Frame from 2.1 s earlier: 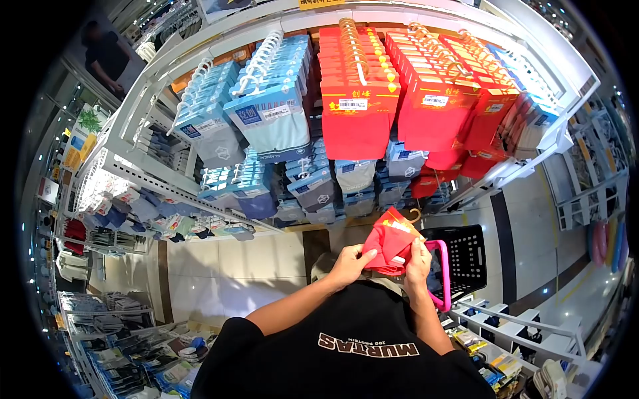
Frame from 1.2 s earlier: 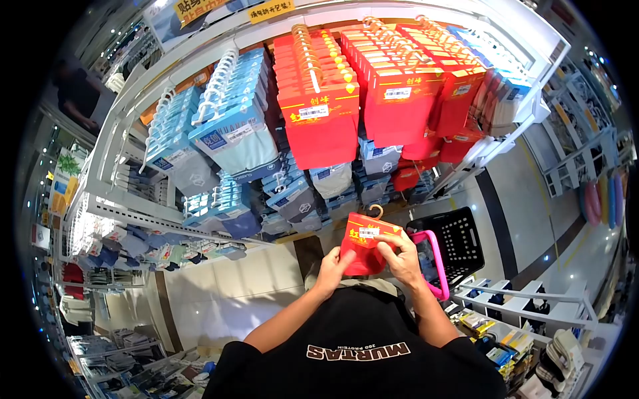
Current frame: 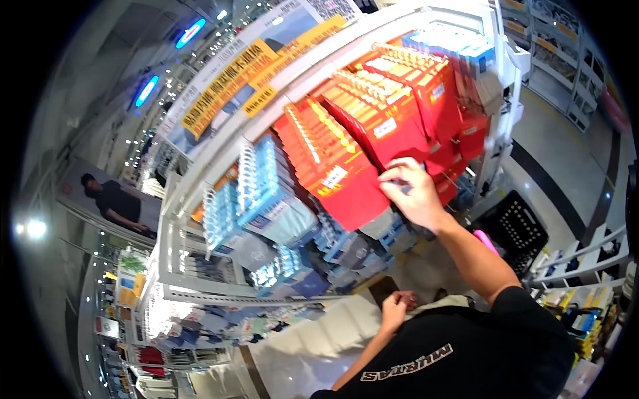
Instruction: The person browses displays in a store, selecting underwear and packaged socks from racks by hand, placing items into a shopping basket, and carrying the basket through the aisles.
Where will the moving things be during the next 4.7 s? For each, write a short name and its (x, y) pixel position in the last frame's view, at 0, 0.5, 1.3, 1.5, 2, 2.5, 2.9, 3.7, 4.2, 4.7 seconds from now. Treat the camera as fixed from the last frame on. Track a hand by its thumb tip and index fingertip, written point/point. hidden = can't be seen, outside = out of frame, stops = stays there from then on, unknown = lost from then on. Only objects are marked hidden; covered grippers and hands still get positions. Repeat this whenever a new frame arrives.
red underwear pack: (395, 138) (395, 138) (404, 140) (399, 139) (432, 169) (429, 257) (419, 259) (427, 259) (434, 217) (393, 143)
left hand: (408, 294)/(412, 295) (419, 288)/(422, 289) (425, 283)/(427, 287) (425, 282)/(428, 285) (417, 267)/(418, 261) (415, 268)/(419, 264) (418, 269)/(418, 270) (416, 269)/(413, 284) (413, 279)/(417, 279) (414, 285)/(418, 286)
right hand: (386, 186)/(384, 179) (416, 150)/(421, 128) (401, 124)/(412, 99) (404, 124)/(406, 116) (440, 137)/(437, 113) (436, 253)/(431, 251) (419, 262)/(417, 259) (445, 234)/(430, 238) (442, 210)/(439, 196) (400, 129)/(398, 100)

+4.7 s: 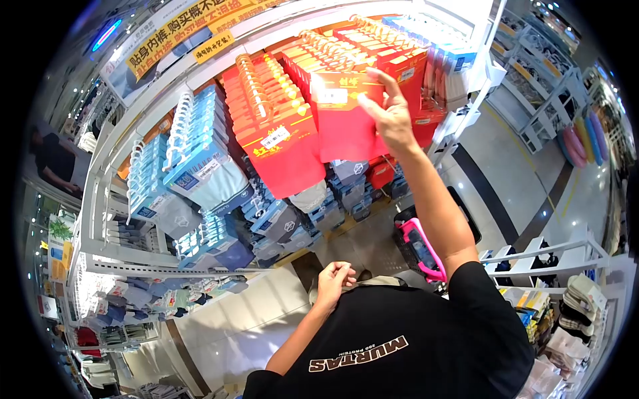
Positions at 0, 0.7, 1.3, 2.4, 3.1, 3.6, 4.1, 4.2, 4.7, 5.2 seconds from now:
red underwear pack: (408, 80) (407, 88) (405, 87) (373, 227) (365, 236) (355, 237) (360, 240) (360, 239) (421, 141) (406, 91)
left hand: (346, 265)/(349, 266) (344, 268)/(347, 269) (346, 270)/(348, 271) (357, 252)/(359, 249) (352, 252)/(357, 250) (352, 244)/(358, 243) (356, 250)/(357, 253) (355, 250)/(356, 254) (357, 269)/(359, 271) (349, 272)/(351, 274)
right hand: (361, 99)/(367, 71) (407, 74)/(432, 64) (416, 76)/(421, 67) (394, 219)/(388, 215) (390, 219)/(377, 221) (357, 259)/(360, 238) (366, 240)/(364, 233) (366, 241)/(363, 232) (440, 138)/(443, 120) (424, 70)/(420, 65)

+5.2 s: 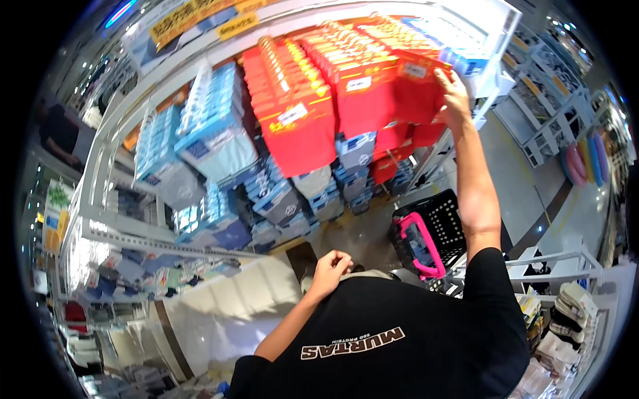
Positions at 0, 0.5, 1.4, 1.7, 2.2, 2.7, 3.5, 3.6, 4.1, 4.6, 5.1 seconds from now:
dark gray underwear pack with blue header: (280, 203) (280, 203) (295, 216) (347, 243) (360, 225) (347, 237) (346, 232) (347, 232) (324, 240) (281, 216) (280, 205)
left hand: (348, 257)/(349, 260) (311, 241)/(312, 241) (280, 220)/(283, 216) (327, 225)/(337, 222) (344, 236)/(352, 239) (328, 227)/(345, 237) (336, 233)/(340, 244) (329, 233)/(330, 239) (312, 225)/(307, 220) (268, 212)/(266, 208) (288, 243)/(281, 243)
right hand: (437, 70)/(434, 64) (419, 163)/(421, 160) (404, 210)/(406, 204) (354, 218)/(357, 194) (376, 212)/(371, 205) (350, 238)/(351, 235) (349, 241)/(348, 231) (349, 238)/(347, 227) (347, 238)/(344, 225) (353, 241)/(352, 234) (320, 173)/(335, 153)

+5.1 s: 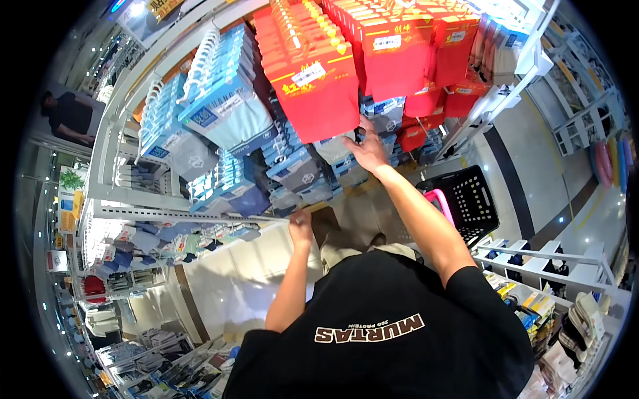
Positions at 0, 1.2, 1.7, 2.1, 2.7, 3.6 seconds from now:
light gray underwear pack with blue header: (335, 148) (374, 201) (378, 204) (379, 201) (378, 202) (333, 158)
left hand: (307, 211)/(300, 210) (369, 212)/(370, 208) (369, 212)/(377, 211) (368, 213)/(374, 210) (358, 200)/(358, 194) (328, 150)/(329, 147)
right hand: (342, 139)/(360, 117) (390, 182)/(390, 166) (378, 227)/(383, 208) (403, 193)/(391, 193) (389, 212)/(384, 204) (444, 210)/(453, 199)

